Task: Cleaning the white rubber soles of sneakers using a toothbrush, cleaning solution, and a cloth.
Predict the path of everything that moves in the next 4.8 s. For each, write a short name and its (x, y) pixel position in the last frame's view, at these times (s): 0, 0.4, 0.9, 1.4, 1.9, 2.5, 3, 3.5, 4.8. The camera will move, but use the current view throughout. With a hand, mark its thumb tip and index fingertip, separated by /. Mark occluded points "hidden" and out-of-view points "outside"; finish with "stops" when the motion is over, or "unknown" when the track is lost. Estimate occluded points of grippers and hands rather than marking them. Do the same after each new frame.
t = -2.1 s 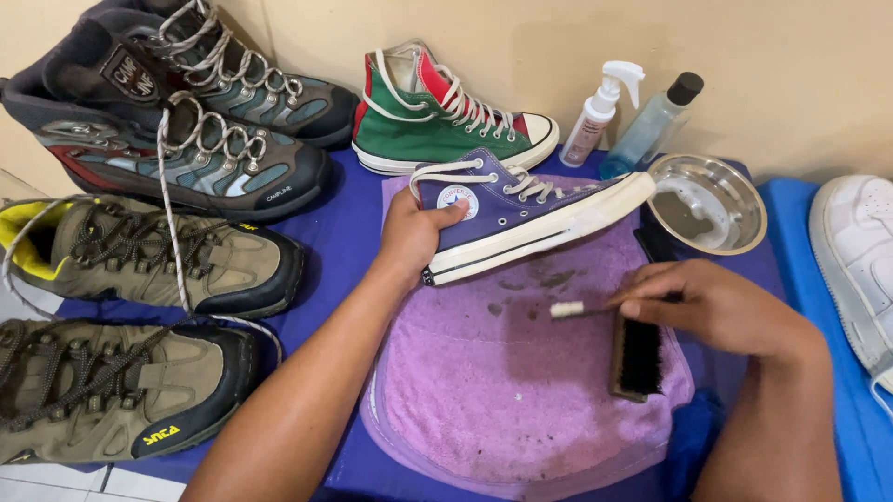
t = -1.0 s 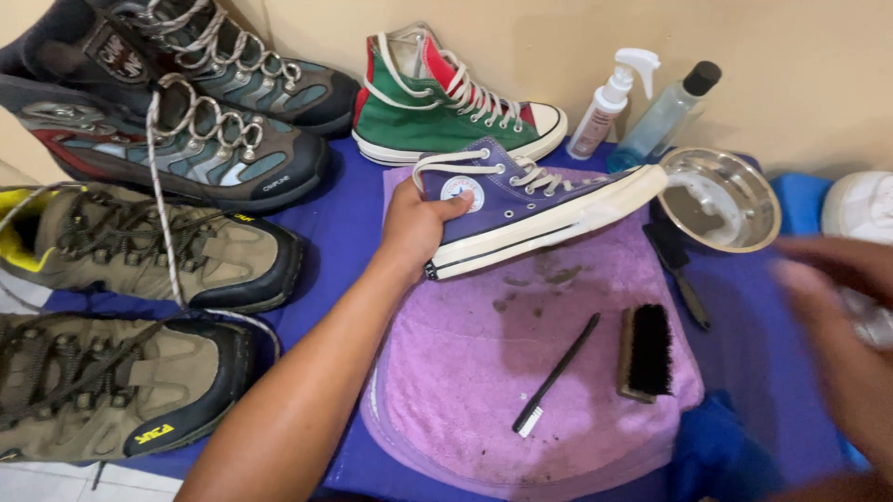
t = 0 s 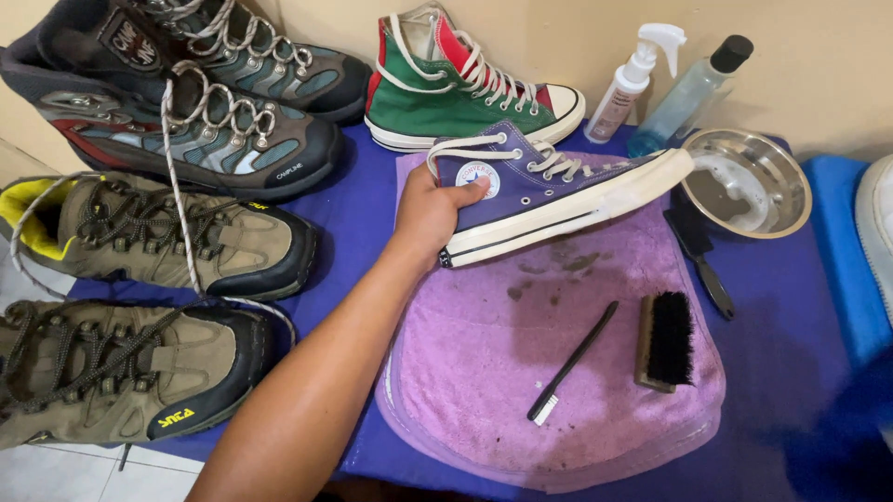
purple and green high-top sneaker: (547, 192) (546, 192) (548, 192) (548, 195) (546, 194) (542, 187) (542, 188) (545, 187) (648, 195)
blue cloth: (851, 439) (739, 192) (696, 177) (695, 175) (645, 190) (517, 254) (875, 441) (809, 474) (809, 474)
left hand: (494, 177)/(485, 162) (490, 184)/(486, 159) (492, 184)/(488, 159) (492, 184)/(489, 157) (488, 183)/(483, 160) (488, 176)/(480, 163) (485, 181)/(480, 160) (484, 182)/(478, 159) (485, 175)/(459, 133)
right hand: (863, 407)/(831, 406) (775, 191)/(770, 135) (701, 181)/(689, 158) (685, 203)/(687, 148) (622, 224)/(632, 166) (515, 281)/(500, 226) (860, 424)/(884, 306) (794, 419)/(812, 338) (729, 257)/(826, 127)

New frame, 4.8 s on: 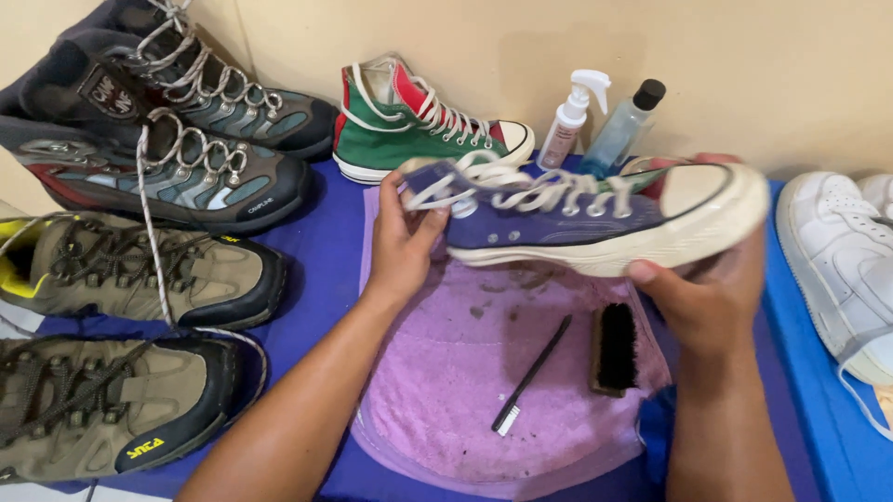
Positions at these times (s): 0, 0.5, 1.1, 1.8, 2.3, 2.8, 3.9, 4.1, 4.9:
purple and green high-top sneaker: (579, 220) (692, 170) (683, 168) (666, 177) (607, 188) (547, 191) (519, 177) (515, 180) (506, 179)
green and red high-top sneaker: (421, 132) (421, 132) (424, 145) (426, 140) (391, 186) (388, 189) (362, 199) stops
left hand: (443, 208)/(418, 172) (414, 196)/(383, 148) (406, 125)/(386, 87) (408, 101)/(397, 80) (358, 142)/(351, 119) (346, 191)/(352, 173) (511, 254)/(509, 197) (501, 253)/(505, 198) (498, 248)/(493, 202)
right hand: (640, 270)/(706, 162) (776, 236)/(842, 179) (721, 235)/(844, 175) (687, 225)/(797, 188) (601, 240)/(730, 194) (523, 246)/(642, 211) (495, 272)/(587, 217) (507, 286)/(593, 200) (550, 372)/(530, 374)

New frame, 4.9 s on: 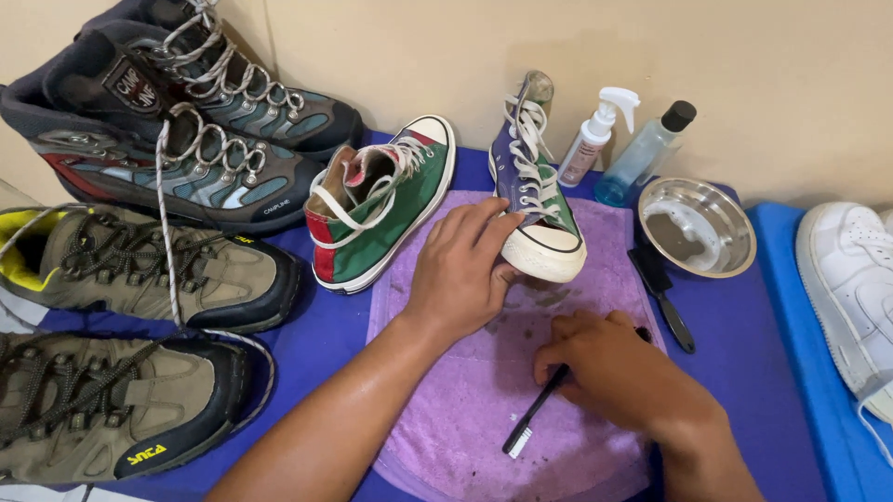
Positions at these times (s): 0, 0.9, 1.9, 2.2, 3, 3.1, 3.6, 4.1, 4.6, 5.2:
black toothbrush with white bristles: (547, 395) (717, 247) (735, 242) (730, 238) (636, 267) (614, 275) (637, 266) (639, 272) (631, 272) (610, 276)
left hand: (519, 262)/(518, 216) (518, 260)/(519, 215) (522, 259)/(517, 215) (520, 260)/(518, 215) (525, 259)/(517, 215) (527, 260)/(518, 216) (520, 275)/(525, 224) (519, 285)/(529, 239) stops
right hand: (564, 391)/(543, 392) (738, 276)/(722, 235) (744, 276)/(722, 247) (737, 238)/(716, 266) (627, 266)/(658, 263) (613, 274)/(643, 266) (635, 259)/(651, 261) (634, 269)/(657, 277) (628, 270)/(652, 275) (612, 273)/(631, 282)

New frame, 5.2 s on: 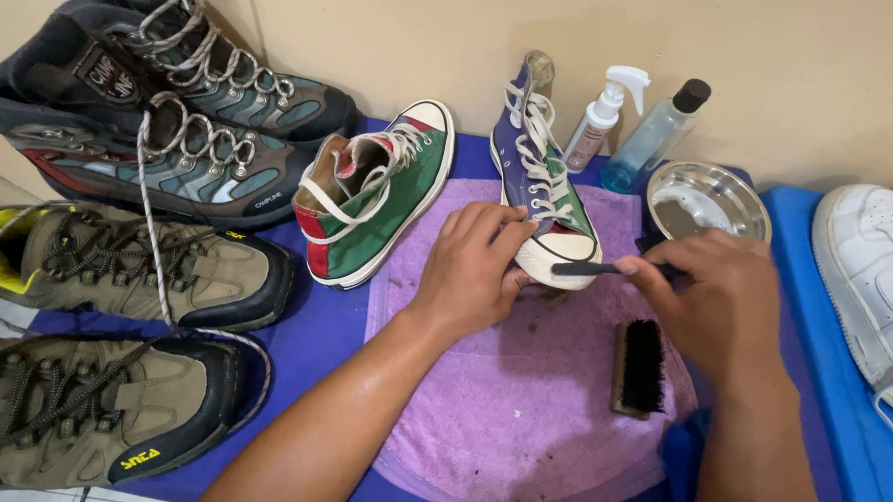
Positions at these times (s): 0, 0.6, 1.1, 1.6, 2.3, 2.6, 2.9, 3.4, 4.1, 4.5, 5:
black toothbrush with white bristles: (618, 268) (689, 250) (685, 257) (667, 252) (649, 257) (650, 259) (637, 267) (628, 271) (656, 290) (673, 241) (649, 237)
right hand: (620, 264)/(640, 273) (697, 237)/(709, 270) (700, 255)/(711, 279) (674, 240)/(684, 262) (652, 248)/(663, 272) (654, 251)/(664, 267) (638, 256)/(648, 273) (629, 267)/(637, 273) (660, 285)/(672, 303) (686, 240)/(691, 260) (664, 242)/(671, 260)

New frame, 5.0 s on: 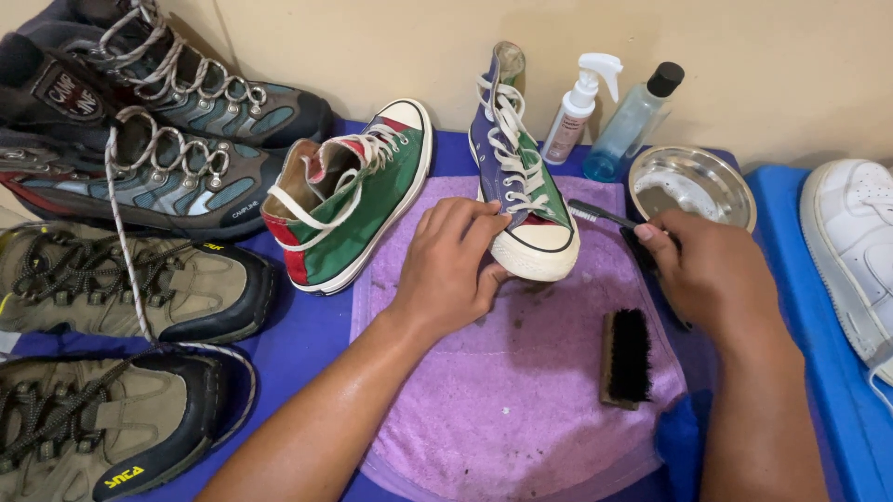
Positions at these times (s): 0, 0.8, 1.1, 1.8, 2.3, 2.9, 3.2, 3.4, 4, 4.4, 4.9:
black toothbrush with white bristles: (631, 224) (620, 221) (637, 243) (629, 250) (611, 252) (625, 260) (627, 259) (606, 268) (619, 256) (610, 258) (582, 269)
right hand: (645, 228)/(654, 246) (631, 229)/(628, 237) (651, 247)/(655, 267) (639, 253)/(618, 243) (624, 257)/(610, 249) (627, 262)/(628, 255) (628, 261)/(650, 239) (611, 266)/(633, 241) (617, 256)/(618, 245) (606, 261)/(632, 241) (582, 268)/(617, 255)

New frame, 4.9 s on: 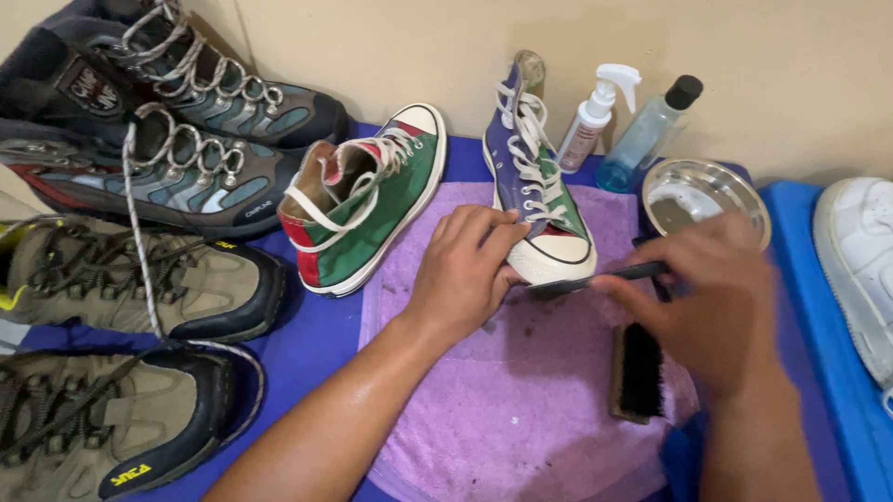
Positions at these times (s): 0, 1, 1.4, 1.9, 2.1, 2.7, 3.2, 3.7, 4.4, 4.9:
purple and green high-top sneaker: (539, 190) (536, 188) (537, 190) (539, 188) (539, 194) (537, 192) (536, 190) (535, 189) (520, 173) (511, 167)
black toothbrush with white bristles: (597, 280) (607, 282) (630, 277) (587, 284) (589, 279) (688, 249) (673, 246) (650, 246) (661, 234) (703, 208)
left hand: (526, 269)/(526, 230) (523, 270)/(525, 230) (524, 272)/(526, 231) (526, 271)/(526, 232) (523, 276)/(526, 233) (521, 266)/(522, 228) (523, 264)/(521, 225) (526, 260)/(520, 220) (501, 243)/(492, 208) (506, 244)/(481, 213)
right hand: (597, 279)/(633, 268) (604, 288)/(649, 279) (615, 289)/(664, 272) (586, 287)/(634, 276) (585, 286)/(633, 280) (692, 242)/(720, 255) (675, 241)/(680, 258) (664, 242)/(683, 276) (684, 228)/(677, 257) (702, 221)/(655, 253)

